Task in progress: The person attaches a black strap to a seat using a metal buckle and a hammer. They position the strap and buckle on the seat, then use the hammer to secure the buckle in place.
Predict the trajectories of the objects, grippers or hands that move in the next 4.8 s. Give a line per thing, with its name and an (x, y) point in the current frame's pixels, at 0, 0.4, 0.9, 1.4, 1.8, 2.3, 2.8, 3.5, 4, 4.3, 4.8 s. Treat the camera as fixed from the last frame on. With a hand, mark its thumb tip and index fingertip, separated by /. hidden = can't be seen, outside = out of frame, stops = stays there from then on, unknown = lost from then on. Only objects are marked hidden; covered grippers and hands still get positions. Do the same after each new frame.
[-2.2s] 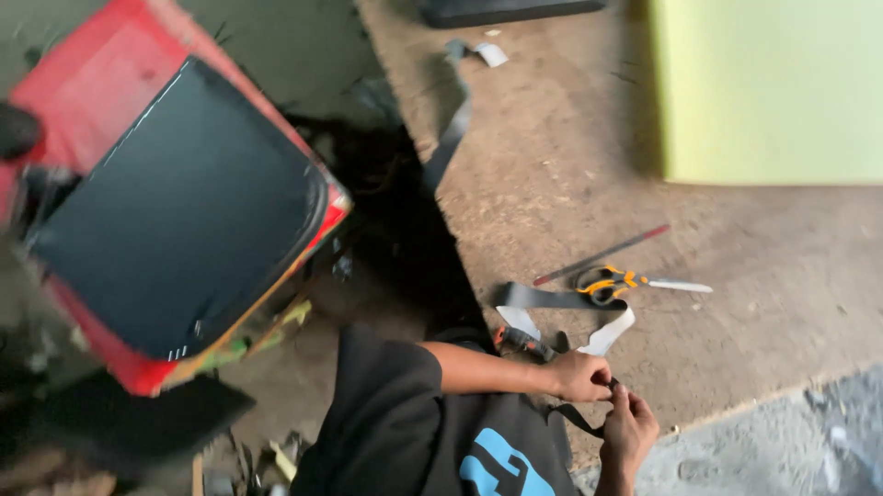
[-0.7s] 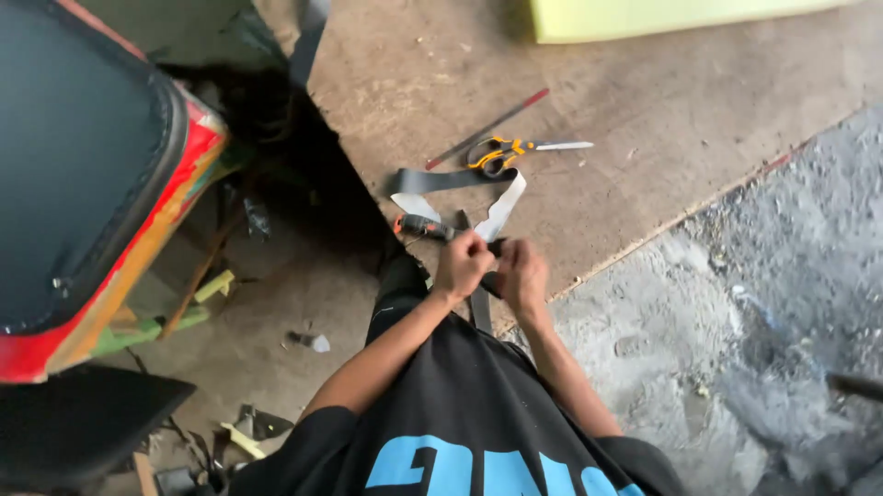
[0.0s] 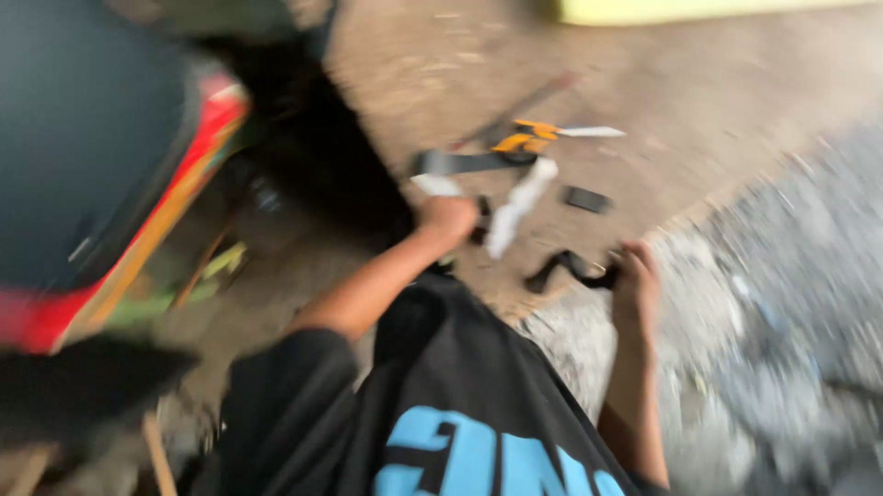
black strap: (573, 267) (527, 281) (376, 301) (173, 252) (11, 133) (77, 156) (90, 174) (90, 182) (105, 188) (115, 186) (112, 187)
claw hammer with black and orange handle: (469, 220) (375, 315) (154, 387) outside outside outside stops
small metal buckle: hidden hidden hidden hidden hidden (61, 218) (64, 237) (56, 237) hidden hidden hidden
left hand: (467, 217)/(464, 221) (385, 329)/(373, 329) (152, 376)/(161, 374) outside (5, 289)/(14, 309) (9, 262)/(6, 258) (53, 240)/(47, 250) (48, 236)/(56, 232) (63, 244)/(63, 250) (76, 248)/(73, 250) (85, 248)/(82, 255)
right hand: (624, 252)/(622, 243) (537, 257)/(537, 244) (376, 291)/(372, 281) (172, 249)/(169, 239) (18, 150)/outside (75, 227)/(67, 217) (61, 242)/(83, 236) (55, 247)/(62, 235) (74, 246)/(106, 228) (92, 258)/(114, 229) (83, 258)/(96, 218)

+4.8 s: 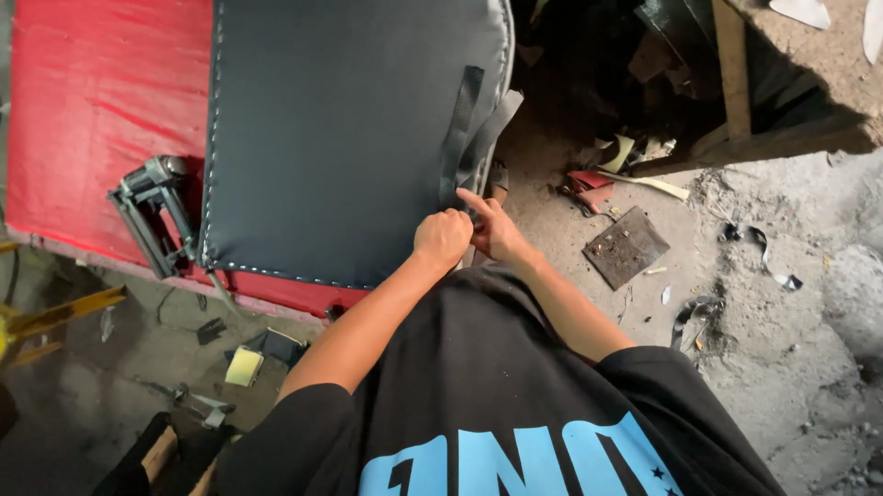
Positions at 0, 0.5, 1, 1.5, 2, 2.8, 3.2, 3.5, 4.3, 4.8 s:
black strap: (462, 154) (462, 154) (476, 181) (481, 182) (481, 186) (480, 187) (467, 200) (467, 176) (462, 150) (486, 158)
claw hammer with black and orange handle: (335, 313) (335, 313) (335, 313) (335, 313) (335, 313) (335, 313) (335, 313) (335, 313) (335, 313) (354, 329)
left hand: (456, 225)/(456, 234) (449, 229)/(446, 233) (449, 230)/(452, 226) (450, 227)/(452, 234) (466, 226)/(456, 236) (468, 220)/(459, 225) (447, 235)/(440, 240) (440, 207)/(435, 201) (507, 200)/(503, 184) (366, 320)/(363, 317)
right hand: (462, 235)/(461, 190) (446, 209)/(459, 208) (463, 208)/(476, 209) (459, 225)/(475, 210) (467, 225)/(483, 202) (471, 218)/(487, 203) (466, 182)/(481, 185) (475, 137)/(477, 122) (462, 174)/(463, 203) (467, 215)/(474, 228)

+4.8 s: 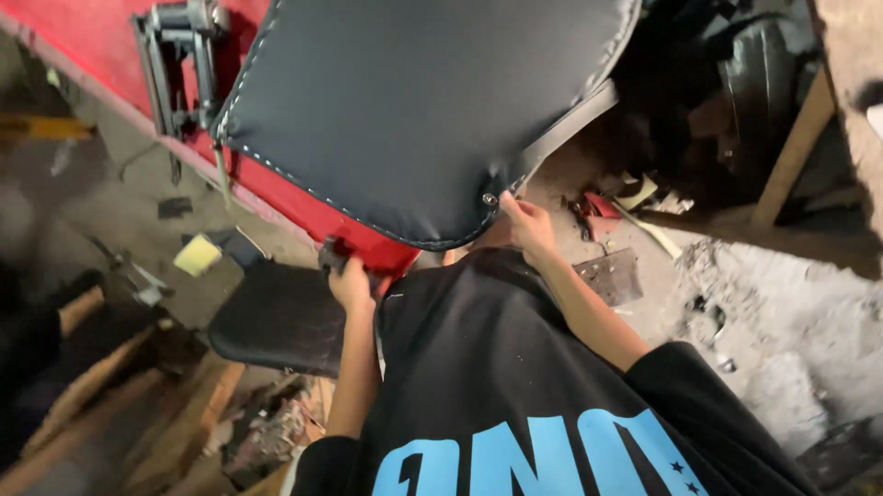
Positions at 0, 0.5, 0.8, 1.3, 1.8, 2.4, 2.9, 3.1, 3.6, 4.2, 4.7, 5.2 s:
black strap: (545, 145) (508, 170) (510, 176) (506, 180) (502, 181) (504, 175) (510, 171) (510, 171) (510, 171) (510, 171) (508, 171) (535, 131)
claw hammer with black and orange handle: (345, 262) (457, 227) (472, 217) (467, 212) (462, 216) (485, 222) (366, 233) (306, 249) (322, 227) stops
left hand: (360, 257)/(356, 253) (462, 237)/(454, 212) (471, 232)/(467, 204) (463, 225)/(461, 204) (459, 227)/(459, 204) (481, 236)/(481, 214) (375, 257)/(357, 236) (321, 255)/(291, 247) (397, 232)/(405, 224) (480, 193)/(500, 190) (530, 151)/(512, 150) (582, 92)/(566, 86)
right hand: (502, 194)/(501, 209) (489, 203)/(481, 225) (492, 203)/(484, 228) (493, 204)/(484, 229) (491, 205)/(484, 228) (504, 214)/(486, 232) (532, 218)/(513, 220) (526, 198)/(523, 202) (563, 195)/(527, 186) (519, 220)/(498, 187) (550, 142)/(543, 168) (606, 50)/(609, 57)

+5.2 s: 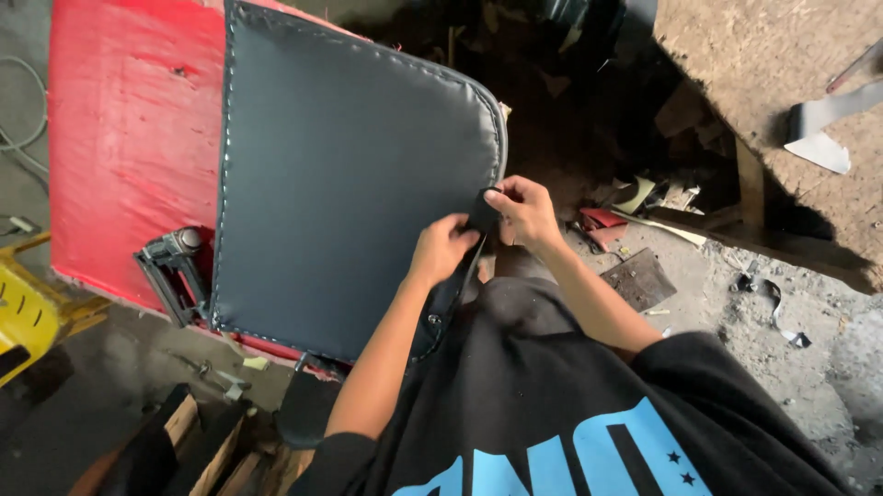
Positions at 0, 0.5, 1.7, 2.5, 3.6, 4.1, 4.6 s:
left hand: (480, 233)/(470, 221) (484, 199)/(482, 193) (479, 180)/(479, 183) (482, 181)/(481, 177) (477, 178)/(470, 181) (478, 175)/(473, 182) (477, 178)/(460, 175)
right hand: (488, 193)/(495, 194) (487, 195)/(495, 179) (482, 191)/(485, 171) (486, 185)/(485, 181) (503, 175)/(506, 176) (480, 183)/(491, 175) (475, 184)/(491, 155)

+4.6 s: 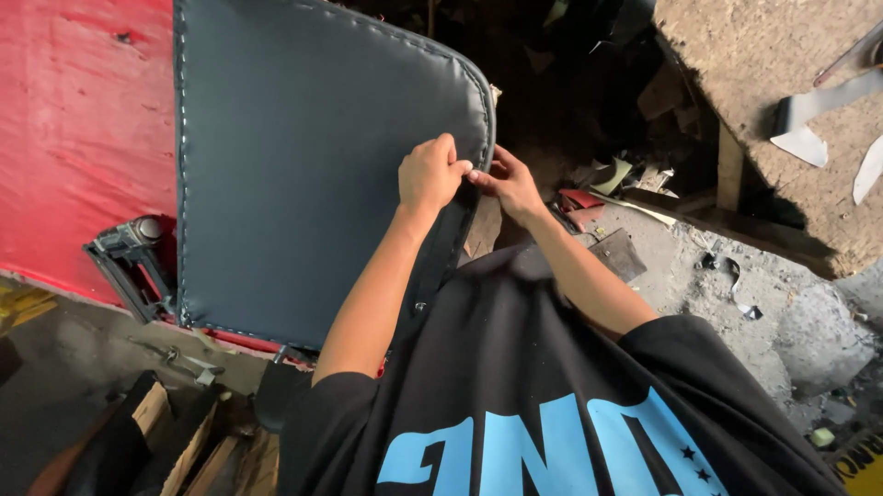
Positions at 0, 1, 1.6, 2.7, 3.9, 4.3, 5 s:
claw hammer with black and orange handle: (294, 357) (294, 357) (294, 357) (294, 357) (294, 357) (294, 357) (316, 361)
small metal buckle: hidden hidden (462, 166) (467, 168) (470, 169) (473, 165) (479, 158)
left hand: (466, 168)/(448, 165) (453, 181)/(458, 167) (455, 164)/(459, 163) (463, 170)/(464, 170) (465, 166)/(464, 172) (468, 166)/(463, 171) (356, 365)/(334, 378)
right hand: (463, 175)/(480, 142) (469, 172)/(483, 147) (467, 172)/(481, 147) (468, 170)/(482, 142) (468, 170)/(478, 141) (466, 170)/(475, 146) (482, 162)/(486, 151)

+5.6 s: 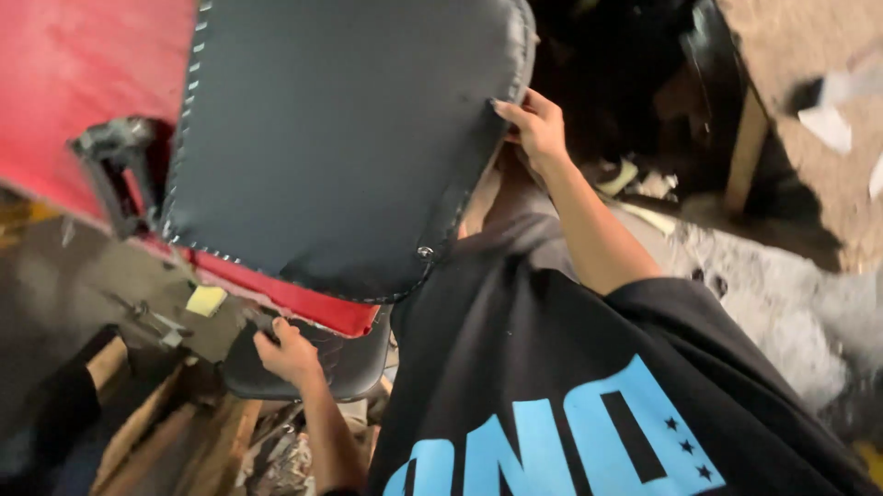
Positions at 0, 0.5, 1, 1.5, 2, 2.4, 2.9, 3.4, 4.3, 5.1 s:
black strap: (462, 179) (484, 166) (488, 157) (474, 181) (479, 178) (479, 180) (478, 179) (472, 187) (462, 180) (461, 185)
claw hammer with black and orange handle: (269, 331) (490, 124) (486, 120) (488, 92) (497, 93) (495, 91) (492, 96) (493, 99) (416, 115) (411, 121)
left hand: (276, 324)/(286, 332) (483, 148)/(476, 163) (484, 144)/(474, 137) (482, 106)/(469, 94) (489, 109)/(478, 91) (489, 113)/(480, 87) (485, 117)/(475, 93) (484, 123)/(475, 102) (410, 116)/(414, 131) (454, 132)/(463, 127)
right hand: (499, 107)/(500, 97) (500, 106)/(506, 96) (497, 103)/(505, 87) (498, 102)/(509, 84) (500, 101)/(511, 82) (497, 99)/(508, 80) (499, 101)/(508, 82) (499, 105)/(506, 88) stops

